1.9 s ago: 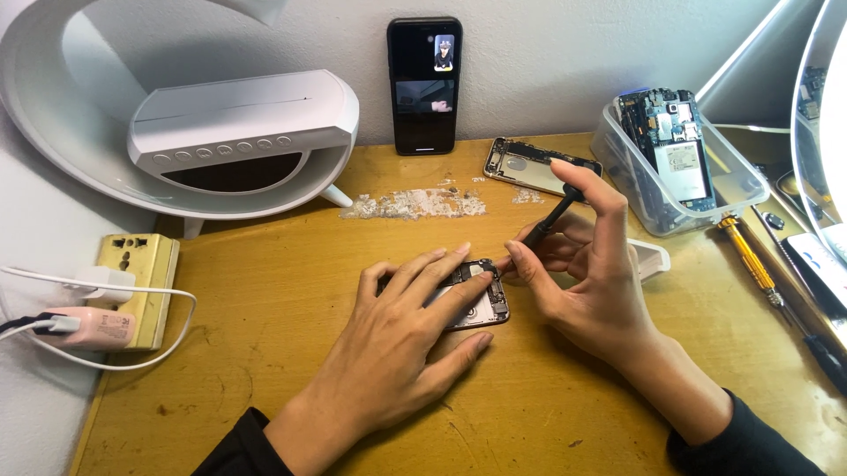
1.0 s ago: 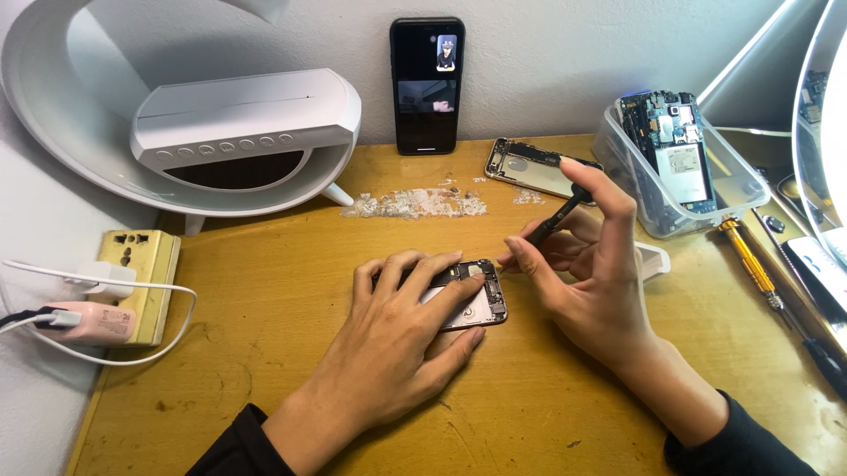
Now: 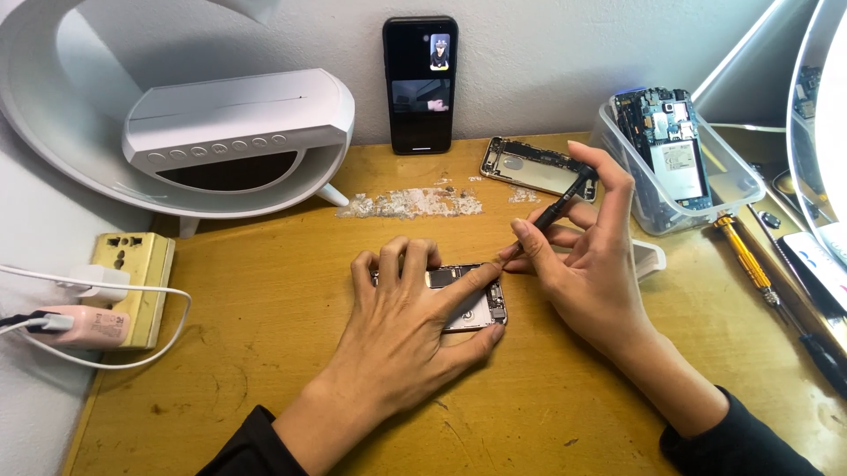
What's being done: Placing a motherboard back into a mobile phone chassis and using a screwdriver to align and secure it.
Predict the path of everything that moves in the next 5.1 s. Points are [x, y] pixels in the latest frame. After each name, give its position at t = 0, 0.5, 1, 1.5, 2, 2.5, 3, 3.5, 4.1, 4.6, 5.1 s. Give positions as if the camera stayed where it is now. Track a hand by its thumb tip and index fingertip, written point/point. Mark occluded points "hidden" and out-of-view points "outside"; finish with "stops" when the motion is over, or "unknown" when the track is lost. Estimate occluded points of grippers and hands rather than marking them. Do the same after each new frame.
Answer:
black precision screwdriver: [551, 216] [552, 215] [548, 230] [538, 238] [516, 261] [524, 255] [521, 254] [537, 240] [526, 249] [528, 248] [518, 256]
left hand: [498, 332]/[501, 267] [499, 332]/[504, 266] [494, 328]/[459, 257] [488, 323]/[450, 263] stops
right hand: [516, 226]/[569, 155] [518, 226]/[575, 156] [509, 251]/[565, 175] [500, 263]/[546, 185] [491, 276]/[514, 220] [493, 270]/[529, 210] [494, 269]/[522, 203] [505, 256]/[550, 182] [502, 263]/[531, 195] [503, 262]/[537, 196] [487, 278]/[519, 207]

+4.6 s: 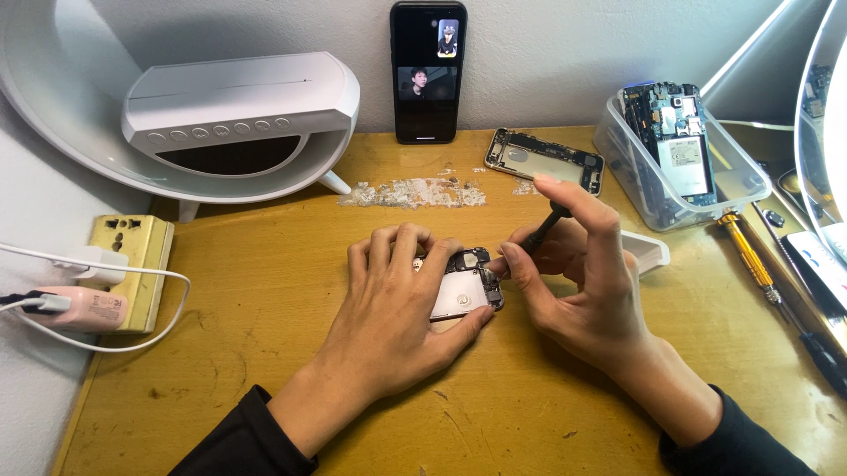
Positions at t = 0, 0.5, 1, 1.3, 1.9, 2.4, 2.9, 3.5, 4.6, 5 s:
black precision screwdriver: [533, 239] [524, 247] [541, 232] [540, 232] [528, 241] [535, 236] [537, 233] [566, 204] [557, 206] [557, 207]
left hand: [489, 314]/[456, 257] [489, 315]/[453, 259] [488, 315]/[461, 253] [488, 315]/[462, 256] [489, 315]/[464, 257] [487, 314]/[466, 257] [490, 314]/[471, 261] [497, 287]/[487, 276] [501, 275]/[483, 275] [499, 274]/[483, 274]
right hand: [508, 254]/[545, 186] [491, 269]/[527, 197] [505, 253]/[561, 169] [503, 253]/[556, 171] [500, 263]/[531, 188] [504, 256]/[546, 176] [506, 254]/[551, 175] [533, 212]/[595, 146] [528, 216]/[586, 145] [526, 217]/[586, 145]

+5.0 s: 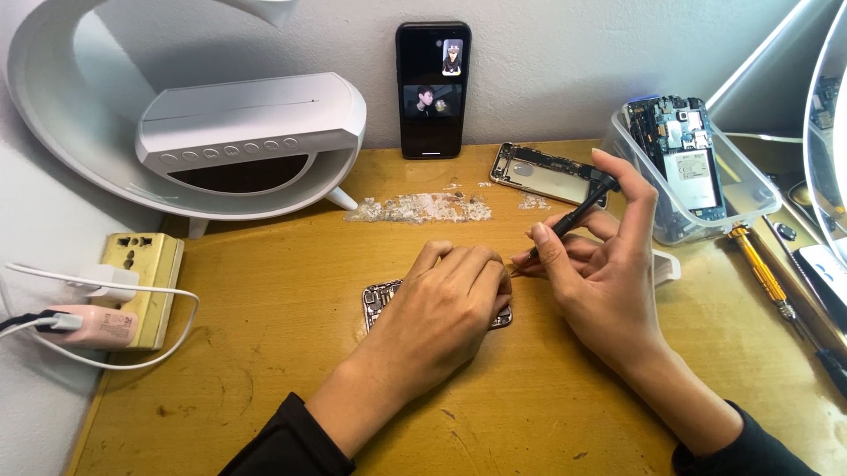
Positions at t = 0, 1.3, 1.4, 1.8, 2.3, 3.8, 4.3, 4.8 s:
black precision screwdriver: [565, 223] [552, 239] [550, 240] [550, 260] [561, 257] [549, 260] [537, 258] [566, 239]
left hand: [508, 291]/[492, 291] [461, 284]/[485, 288] [462, 286]/[484, 288] [453, 291]/[485, 285] [462, 282]/[484, 283] [454, 288]/[473, 290] [451, 290]/[477, 286] [491, 296]/[498, 280]
right hand: [534, 234]/[594, 162] [517, 260]/[566, 179] [515, 263]/[564, 181] [510, 290]/[505, 221] [507, 270]/[600, 164] [503, 276]/[554, 221] [517, 289]/[526, 214] [524, 259]/[569, 185]

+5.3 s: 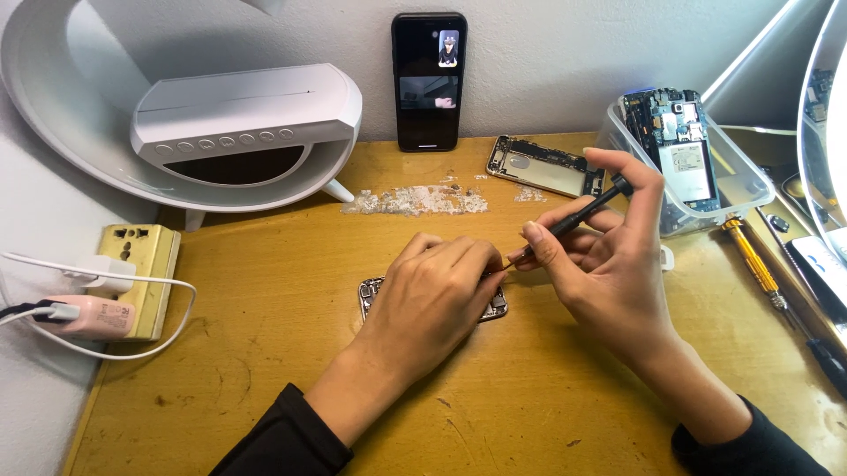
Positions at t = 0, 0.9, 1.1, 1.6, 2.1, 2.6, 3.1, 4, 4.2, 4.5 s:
black precision screwdriver: [568, 223] [589, 212] [591, 211] [586, 213] [597, 208] [600, 207] [603, 205] [617, 199] [617, 199] [575, 223]
left hand: [504, 275]/[488, 272] [503, 276]/[498, 264] [508, 302]/[489, 291] [519, 290]/[507, 274] [513, 279]/[510, 266] [516, 278]/[503, 274] [532, 272]/[494, 240] [527, 225]/[496, 216] [497, 220]/[488, 219] [502, 318]/[475, 255]
right hand: [527, 235]/[585, 164] [546, 218]/[614, 157] [548, 219]/[613, 156] [544, 218]/[609, 157] [553, 213]/[621, 153] [556, 208]/[625, 149] [560, 206]/[629, 149] [569, 202]/[646, 139] [570, 201]/[663, 123] [526, 237]/[603, 164]

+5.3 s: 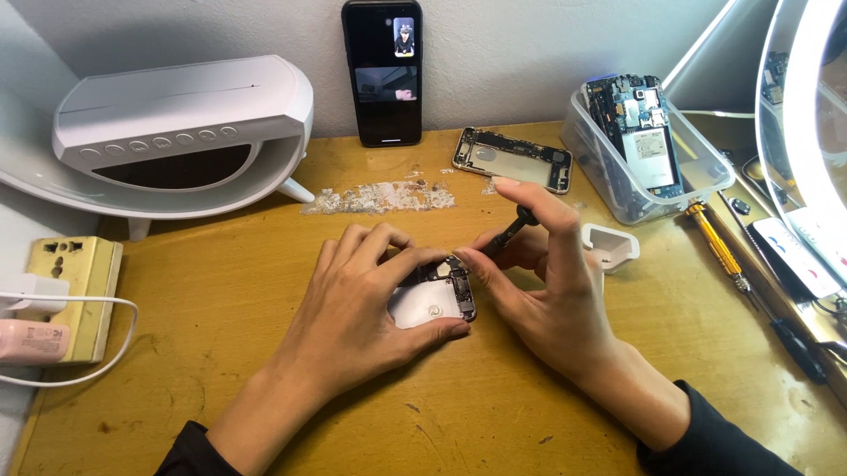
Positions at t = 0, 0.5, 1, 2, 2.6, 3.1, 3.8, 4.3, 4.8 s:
black precision screwdriver: [502, 241] [488, 245] [480, 247] [529, 205] [553, 188] [555, 185] [561, 187] [511, 234] [506, 241]
small white plastic case: [610, 245] [610, 245] [610, 245] [610, 245] [650, 234] [652, 231] [656, 233] [625, 234] [625, 234]
left hand: [466, 332]/[450, 255] [465, 333]/[449, 261] [464, 332]/[448, 258] [471, 331]/[438, 260] [522, 299]/[480, 232] [524, 290]/[481, 242] [503, 283]/[461, 231] [470, 334]/[443, 257] [464, 326]/[439, 265]
right hand: [465, 259]/[507, 189] [454, 271]/[486, 194] [490, 273]/[466, 198] [497, 213]/[551, 141] [522, 189]/[577, 136] [525, 184]/[582, 133] [528, 185]/[602, 118] [473, 252]/[516, 173] [469, 258]/[512, 184]

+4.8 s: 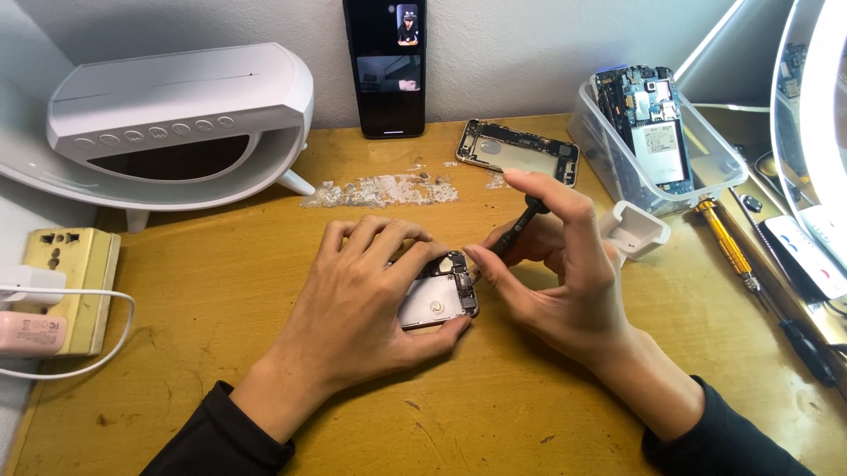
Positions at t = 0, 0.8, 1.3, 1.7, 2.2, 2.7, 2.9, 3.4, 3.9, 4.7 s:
black precision screwdriver: [511, 237] [485, 265] [495, 250] [492, 245] [514, 228] [562, 183] [563, 183] [563, 184] [573, 179] [571, 180]
left hand: [466, 324]/[441, 260] [464, 323]/[445, 266] [464, 322]/[440, 264] [466, 323]/[441, 258] [467, 324]/[436, 265] [512, 320]/[472, 244] [527, 305]/[480, 248] [523, 302]/[481, 250] [521, 297]/[482, 239] [509, 292]/[495, 236]
right hand: [472, 254]/[518, 178] [457, 279]/[472, 225] [457, 277]/[492, 196] [490, 272]/[488, 184] [481, 247]/[524, 165] [529, 182]/[590, 129] [529, 181]/[589, 133] [532, 179]/[591, 134] [541, 173]/[607, 131] [540, 173]/[606, 129]

